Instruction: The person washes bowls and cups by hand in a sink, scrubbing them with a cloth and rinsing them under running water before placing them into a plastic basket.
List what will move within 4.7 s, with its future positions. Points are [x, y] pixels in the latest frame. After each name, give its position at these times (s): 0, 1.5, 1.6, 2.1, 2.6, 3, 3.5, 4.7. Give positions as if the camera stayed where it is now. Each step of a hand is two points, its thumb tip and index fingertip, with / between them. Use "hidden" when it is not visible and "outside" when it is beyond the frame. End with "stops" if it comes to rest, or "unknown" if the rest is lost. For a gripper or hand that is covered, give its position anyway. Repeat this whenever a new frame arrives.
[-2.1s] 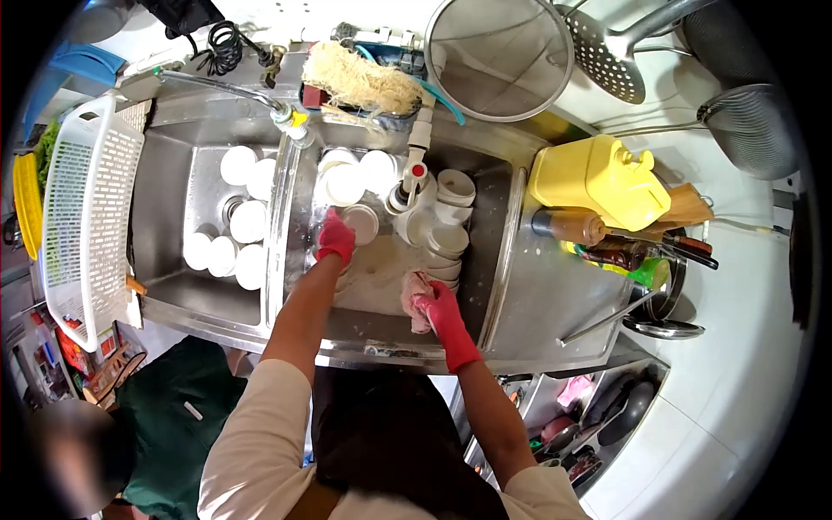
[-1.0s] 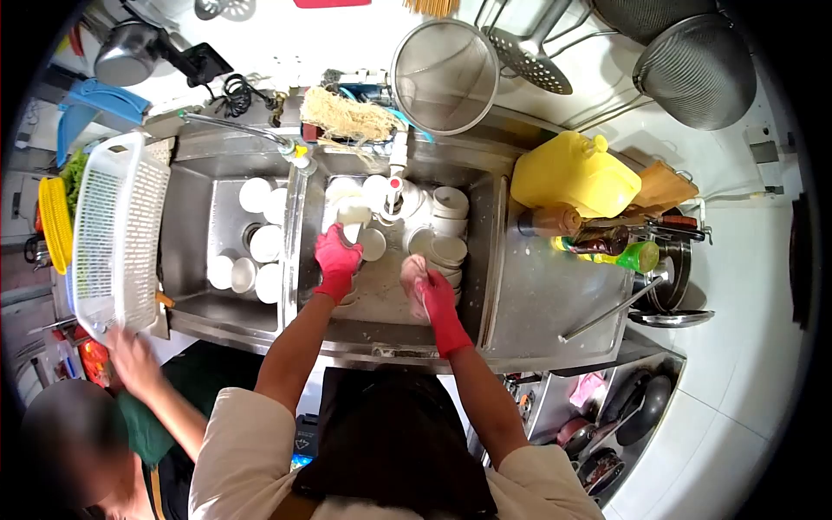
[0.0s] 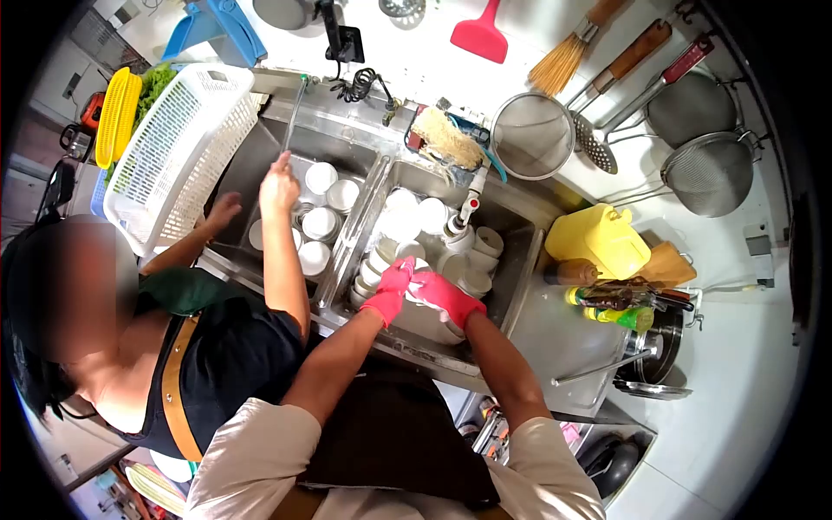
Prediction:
pink dishcloth: [419, 287] [447, 308] [447, 308] [450, 306] [459, 293] [455, 298] [471, 299] [452, 281]
white bowl: [419, 282] [444, 281] [449, 284] [454, 281] [454, 274] [451, 277] [431, 278] [337, 178]
left hand: [411, 259]/[411, 263] [425, 280]/[421, 271] [434, 275]/[433, 262] [443, 278]/[448, 261] [441, 271]/[441, 253] [440, 271]/[442, 253] [437, 280]/[438, 276] [341, 189]/[338, 187]
right hand: [418, 285]/[411, 274] [453, 292]/[456, 277] [453, 295]/[451, 283] [457, 293]/[451, 286] [460, 286]/[460, 282] [458, 293]/[454, 284] [471, 297]/[476, 288] [455, 272]/[448, 272]

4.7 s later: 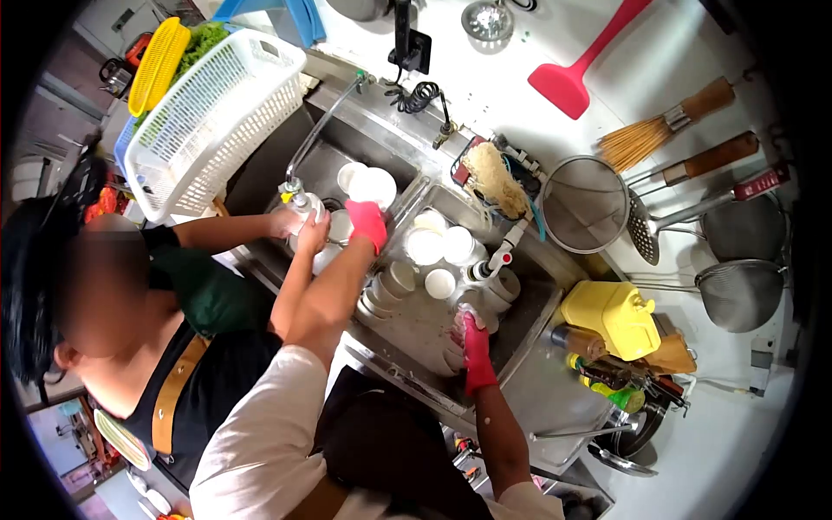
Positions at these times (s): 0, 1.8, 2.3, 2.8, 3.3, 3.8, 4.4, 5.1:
pink dishcloth: [463, 322] hidden [468, 336] [497, 357] [494, 358] [495, 366] [483, 317] [442, 307]
white bowl: hidden hidden hidden hidden hidden [460, 356] [454, 313] [441, 322]
left hand: [374, 202]/[371, 198] [533, 344]/[551, 330] [429, 269]/[433, 269] [448, 334]/[447, 329] [445, 368]/[451, 353] [455, 349]/[445, 349] [446, 300]/[448, 294] [443, 300]/[448, 297]
right hand: [468, 315]/[461, 312] [445, 325]/[448, 324] [471, 328]/[468, 327] [508, 354]/[502, 346] [503, 354]/[497, 346] [505, 361]/[499, 352] [474, 323]/[490, 314] [438, 304]/[440, 304]

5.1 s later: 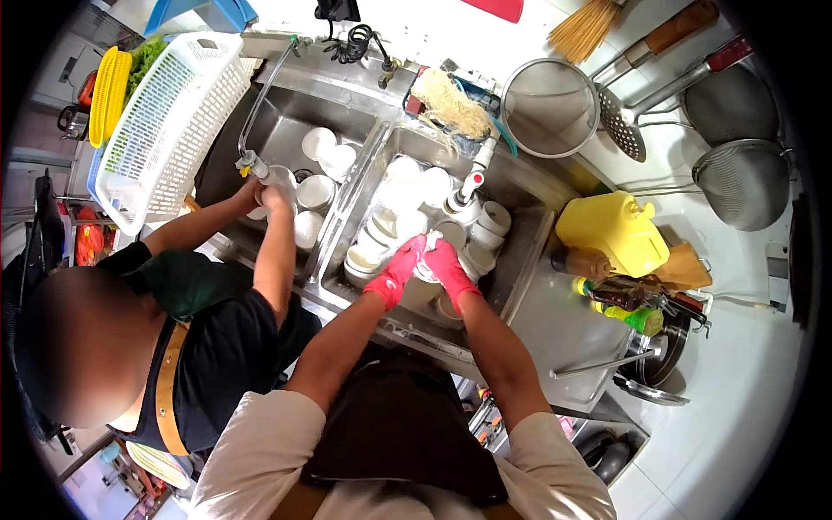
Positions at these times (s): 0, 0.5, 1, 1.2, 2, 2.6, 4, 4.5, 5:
pink dishcloth: [428, 250] [449, 235] [445, 247] [446, 268] [447, 265] [450, 257] [426, 252] [427, 266] [437, 261]
white bowl: [426, 264] [433, 271] [438, 279] [444, 254] [439, 258] [441, 270] [425, 269] [426, 271] [428, 278]
left hand: [423, 240]/[430, 236] [430, 256]/[432, 247] [443, 249]/[444, 245] [431, 248]/[427, 241] [428, 251]/[426, 239] [445, 278]/[449, 274] [426, 244]/[424, 247] [429, 242]/[430, 248] [435, 257]/[435, 254]
right hand: [422, 247]/[425, 247] [443, 242]/[451, 247] [447, 266]/[442, 241] [450, 264]/[454, 253] [450, 266]/[460, 246] [470, 246]/[448, 240] [422, 264]/[423, 258] [430, 268]/[431, 264] [442, 272]/[440, 248]

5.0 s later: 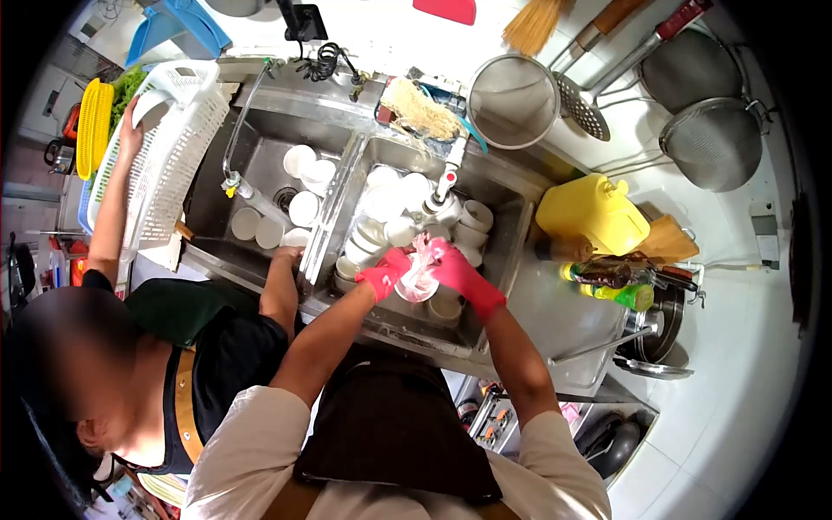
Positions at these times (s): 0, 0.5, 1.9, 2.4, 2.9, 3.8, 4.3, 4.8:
pink dishcloth: [421, 261] [423, 275] [421, 268] [440, 294] [444, 295] [446, 297] [437, 233] [413, 260]
white bowl: [416, 279] [417, 259] [325, 157] [318, 168] stops
white bowl: hidden hidden [364, 234] [364, 234] [368, 236] [395, 233] [417, 246] [413, 267]
left hand: [419, 257]/[419, 255] [404, 253]/[403, 244] [317, 167]/[304, 155] [315, 170]/[312, 169] [367, 236]/[363, 232] [396, 231]/[384, 223] [408, 233]/[411, 232] [410, 242]/[412, 247]
right hand: [427, 271]/[422, 248] [425, 268]/[429, 256] [423, 264]/[421, 248] [443, 289]/[447, 275] [448, 294]/[451, 279] [447, 299]/[452, 282] [423, 244]/[429, 237] [404, 267]/[408, 259]

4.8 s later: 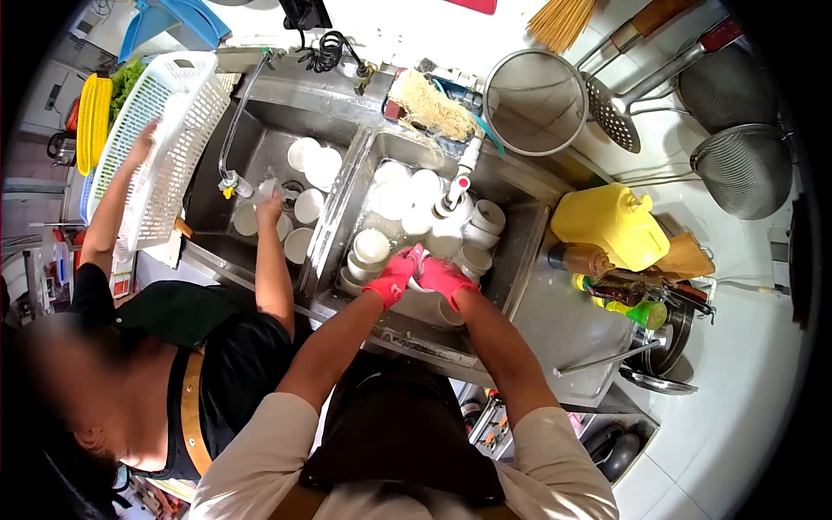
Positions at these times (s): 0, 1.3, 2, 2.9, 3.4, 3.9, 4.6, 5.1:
pink dishcloth: [420, 264] [436, 274] [445, 275] [434, 253] [436, 292] [420, 279] [443, 289] [449, 291]
white bowl: [420, 272] [429, 264] [432, 259] [434, 277] [423, 260] [407, 243] [323, 164] [322, 164]
left hand: [417, 245]/[420, 250] [418, 256]/[417, 246] [416, 253]/[415, 239] [440, 289]/[444, 291] [413, 253]/[402, 247] [396, 238]/[383, 234] [319, 180]/[320, 180] [377, 225]/[371, 215]
right hand: [410, 271]/[416, 263] [435, 267]/[440, 246] [447, 265]/[453, 259] [444, 251]/[438, 250] [443, 269]/[445, 263] [430, 251]/[429, 244] [445, 276]/[443, 271] [449, 284]/[448, 278]

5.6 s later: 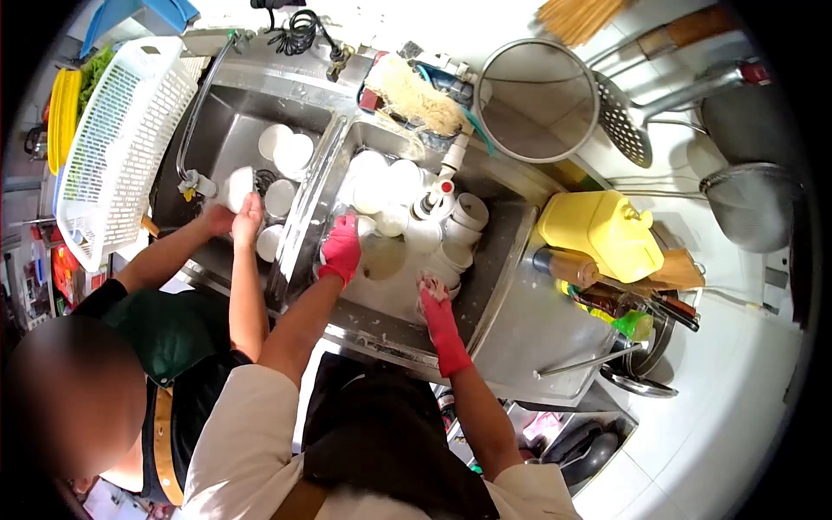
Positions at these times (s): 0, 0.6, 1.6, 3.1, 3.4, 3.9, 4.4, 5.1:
pink dishcloth: [432, 289] [401, 255] [422, 243] [417, 274] [414, 275] [419, 268] [421, 265] [406, 267]
white bowl: [358, 230] [401, 270] [404, 276] [415, 268] [409, 271] [416, 266] [411, 271] [384, 242]
left hand: [349, 231]/[349, 218] [392, 248]/[397, 240] [401, 255]/[405, 252] [406, 250]/[411, 236] [407, 250]/[418, 237] [402, 253]/[405, 245] [410, 284]/[415, 275] [379, 248]/[377, 241]
right hand: [422, 287]/[424, 280] [402, 260]/[411, 262] [422, 260]/[423, 251] [421, 270]/[419, 258] [419, 272]/[412, 265] [423, 259]/[422, 257] [423, 261]/[419, 249] [416, 253]/[410, 254]

